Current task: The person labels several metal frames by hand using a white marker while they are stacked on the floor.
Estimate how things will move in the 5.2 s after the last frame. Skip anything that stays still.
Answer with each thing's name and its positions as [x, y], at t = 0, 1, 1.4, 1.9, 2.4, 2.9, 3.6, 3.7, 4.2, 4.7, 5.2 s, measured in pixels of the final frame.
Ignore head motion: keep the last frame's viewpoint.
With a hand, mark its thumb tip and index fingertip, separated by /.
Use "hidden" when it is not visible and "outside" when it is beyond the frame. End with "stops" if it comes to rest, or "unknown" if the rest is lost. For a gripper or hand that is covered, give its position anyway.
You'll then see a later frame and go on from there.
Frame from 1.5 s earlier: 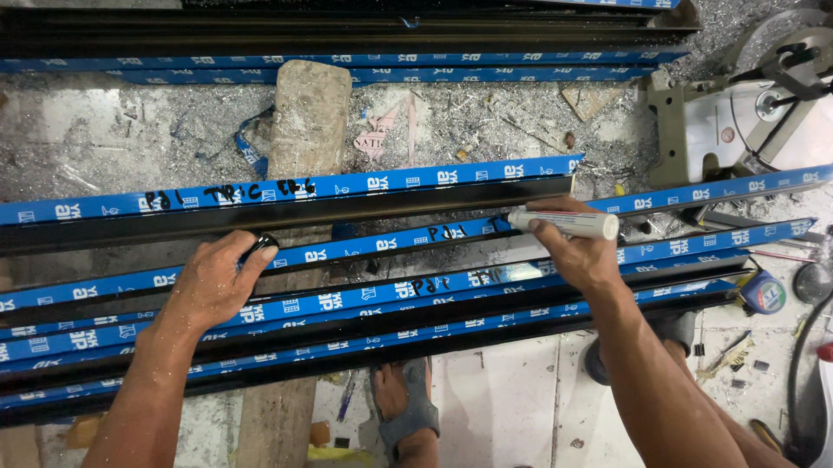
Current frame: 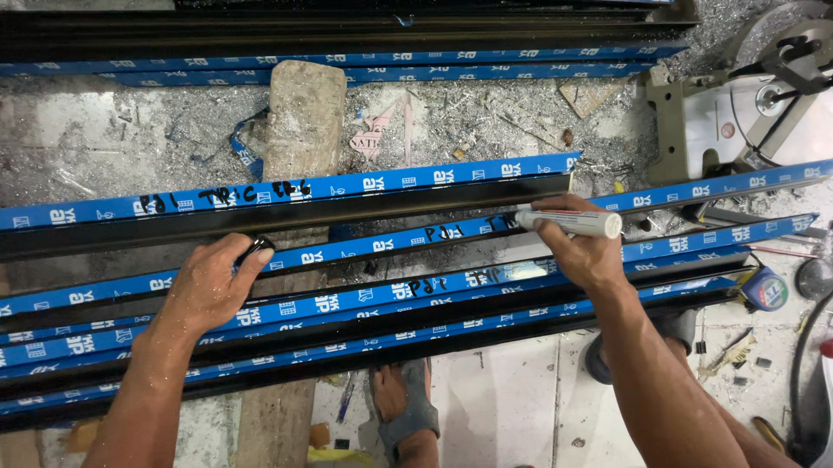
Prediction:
white marker: [569, 222] [596, 222] [613, 221] [632, 215] [635, 214] [631, 211] [645, 212] [642, 213] [659, 212] [686, 196] [650, 200]
black marker cap: [259, 246] [260, 246] [261, 246] [245, 247] [233, 264] [235, 263] [235, 264] [235, 264] [233, 263] [220, 237] [140, 225]
black metal frame with blue tape: [401, 243] [400, 243] [400, 243] [395, 244] [392, 241] [389, 242] [386, 243] [385, 243] [383, 242] [398, 244] [344, 249]
left hand: [264, 242]/[254, 266] [263, 242]/[252, 268] [262, 239]/[253, 266] [255, 259]/[239, 254] [242, 273]/[230, 258] [244, 272]/[230, 259] [244, 274]/[229, 257] [244, 273]/[230, 257] [243, 271]/[229, 260] [234, 244]/[218, 245] [154, 222]/[146, 241]
right hand: [538, 221]/[532, 208] [566, 221]/[560, 209] [578, 218]/[572, 206] [603, 213]/[595, 203] [606, 211]/[598, 202] [601, 208]/[595, 197] [614, 207]/[608, 197] [613, 212]/[605, 200] [634, 210]/[624, 200] [657, 198]/[661, 173] [621, 218]/[629, 184]

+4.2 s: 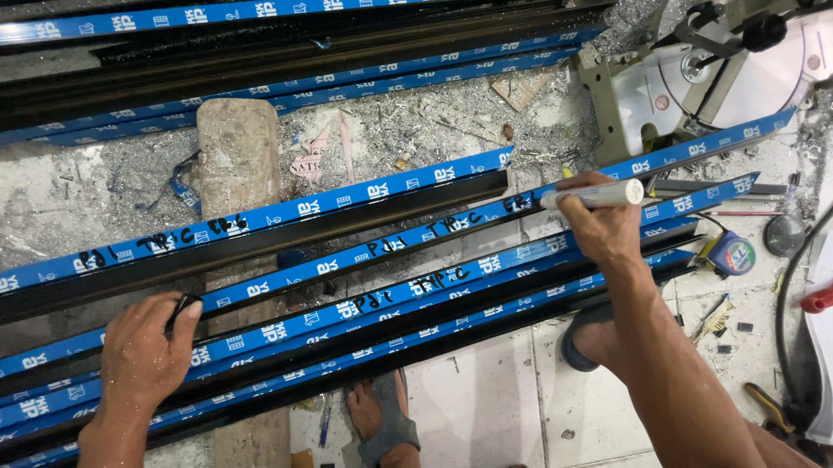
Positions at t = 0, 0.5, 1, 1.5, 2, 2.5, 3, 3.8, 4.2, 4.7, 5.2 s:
white marker: [591, 196] [616, 177] [586, 185] [380, 228] [329, 247] [465, 270] [469, 268] [390, 232] [334, 224] [422, 321] [457, 301]
black marker cap: [186, 304] [169, 280] [81, 282] outside [107, 340] [90, 335] [22, 325] outside outside [149, 354] [138, 350]
black metal frame with blue tape: [349, 260] [352, 261] [314, 268] [238, 264] [233, 276] [255, 276] stops
black metal frame with blue tape: [348, 311] [348, 311] [348, 311] [348, 311] [348, 311] [348, 311] [324, 304] [271, 262] [236, 245] [256, 229] [256, 229]
black metal frame with blue tape: hidden hidden hidden hidden hidden [250, 376] [250, 376] [250, 376] [250, 376] [257, 386] [309, 360]
left hand: [195, 311]/[183, 302] [183, 286]/[170, 288] [91, 277]/[92, 296] outside [113, 342]/[105, 365] [94, 332]/[98, 345] [24, 335]/[38, 341] outside outside [163, 357]/[144, 376] [151, 353]/[131, 374]
right hand: [566, 198]/[558, 189] [589, 182]/[589, 157] [563, 206]/[563, 172] [380, 238]/[355, 218] [332, 245]/[305, 235] [456, 312]/[443, 260] [452, 278]/[443, 259] [371, 248]/[364, 225] [314, 243]/[310, 214] [400, 343]/[393, 311] [441, 309]/[436, 292]

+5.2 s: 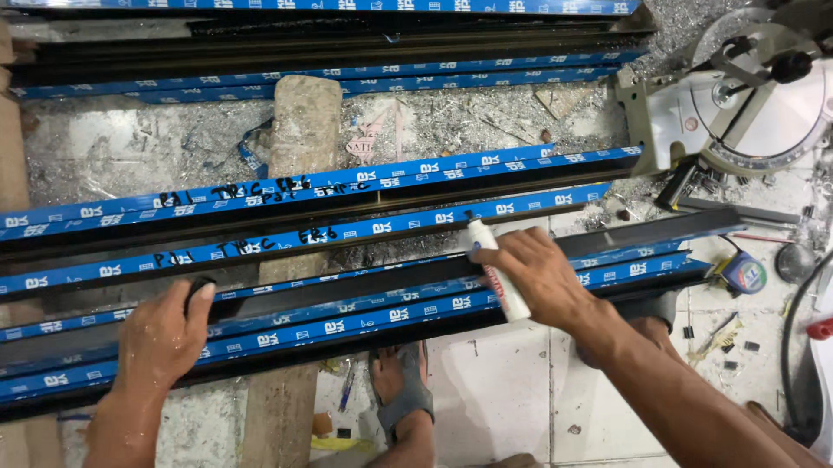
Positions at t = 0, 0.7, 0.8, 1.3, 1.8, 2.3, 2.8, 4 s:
white marker: [497, 269] [576, 288] [554, 280] [505, 266] [503, 265] [515, 265] [507, 268] [566, 257]
black marker cap: [200, 286] [313, 289] stops
black metal frame with blue tape: [384, 285] [422, 292] [417, 297] [401, 293] [397, 293] [397, 292] [398, 293] [418, 288]
left hand: [213, 289]/[190, 307] [328, 301]/[301, 313] stops
right hand: [481, 276]/[479, 260] [541, 290]/[542, 261] [525, 284]/[509, 262] [467, 277]/[466, 262] [469, 273]/[467, 267] [477, 268]/[476, 258] [472, 273]/[469, 266] [528, 262]/[524, 249]

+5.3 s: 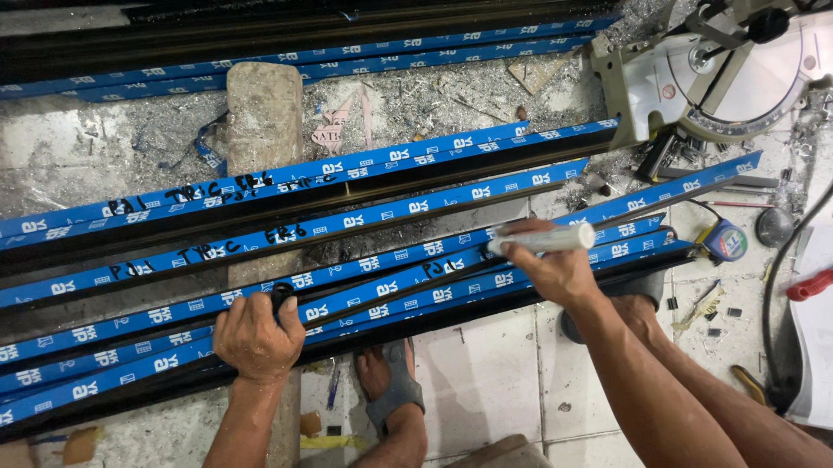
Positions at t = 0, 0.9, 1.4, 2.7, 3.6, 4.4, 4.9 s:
white marker: [541, 241] [555, 239] [567, 234] [620, 233] [499, 181] [489, 253] [672, 205]
black marker cap: [282, 292] [281, 293] [281, 293] [245, 295] outside [181, 276] [244, 254]
black metal frame with blue tape: [387, 289] [386, 288] [385, 288] [365, 294] [269, 217] [281, 206] [281, 206]
black metal frame with blue tape: [267, 287] [267, 287] [267, 287] [267, 287] [267, 287] [290, 279] [358, 258]
left hand: [293, 307]/[273, 314] [292, 301]/[268, 304] [294, 304]/[267, 297] [254, 300]/[235, 307] outside/[5, 237] [188, 273]/[181, 284] [254, 261]/[237, 269]
right hand: [503, 244]/[501, 236] [517, 247]/[513, 237] [531, 237]/[524, 223] [591, 223]/[600, 191] [471, 173]/[485, 141] [476, 247]/[464, 230] [673, 238]/[659, 177]

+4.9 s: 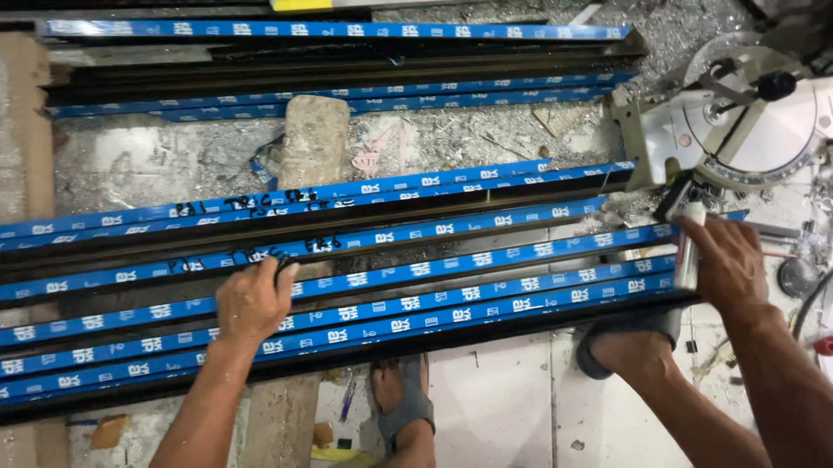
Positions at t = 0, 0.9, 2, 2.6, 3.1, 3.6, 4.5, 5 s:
white marker: [689, 246] [488, 273] [490, 274] [492, 276] [505, 273] [531, 267] [539, 268] [540, 266]
black marker cap: [284, 263] [367, 258] stops
left hand: [292, 269]/[275, 276] [372, 256]/[358, 270] stops
right hand: [690, 279]/[675, 219] [455, 280]/[454, 264] [455, 274]/[455, 263] [463, 276]/[461, 267] [473, 275]/[473, 266] [498, 269]/[497, 257] [502, 266]/[503, 256] [508, 268]/[506, 261]

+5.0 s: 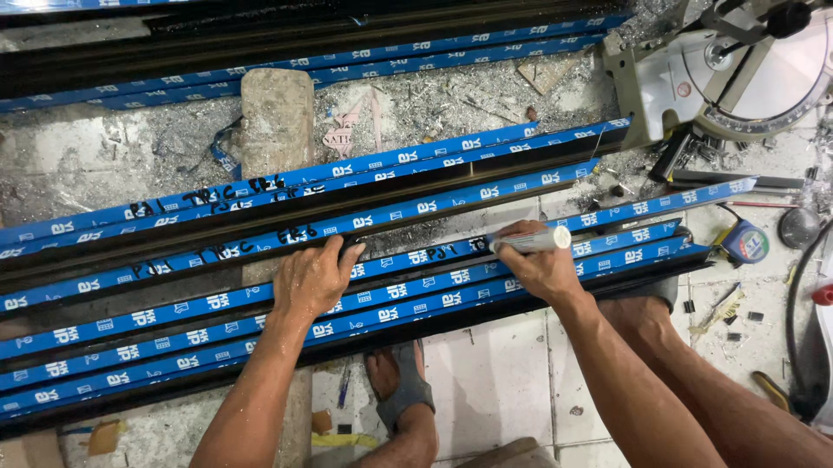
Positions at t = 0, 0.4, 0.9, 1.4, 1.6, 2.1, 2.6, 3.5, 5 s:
white marker: [530, 241] [534, 239] [545, 239] [554, 237] [550, 237] [600, 234] [505, 211] [467, 201] [543, 263]
black marker cap: [349, 243] [350, 243] [349, 244] [349, 243] [349, 244] [306, 248] [49, 230] [218, 302] [387, 238]
black metal frame with blue tape: [377, 266] [377, 266] [377, 266] [376, 267] [375, 267] [351, 272] [266, 241] [247, 219] [298, 211]
black metal frame with blue tape: [354, 302] [354, 302] [354, 302] [354, 302] [354, 302] [354, 302] [354, 302] [335, 307] [401, 259]
left hand: [354, 240]/[341, 259] [354, 241]/[340, 259] [355, 240]/[341, 262] [355, 240]/[342, 263] [355, 241]/[340, 264] [320, 257]/[295, 254] [57, 231]/[46, 235] [228, 301]/[215, 321] [399, 239]/[378, 247]
right hand: [496, 245]/[494, 238] [498, 246]/[496, 237] [507, 242]/[505, 232] [515, 239]/[515, 228] [512, 239]/[512, 228] [570, 227]/[576, 193] [481, 211]/[488, 176] [441, 198]/[454, 161] [501, 266]/[497, 246]

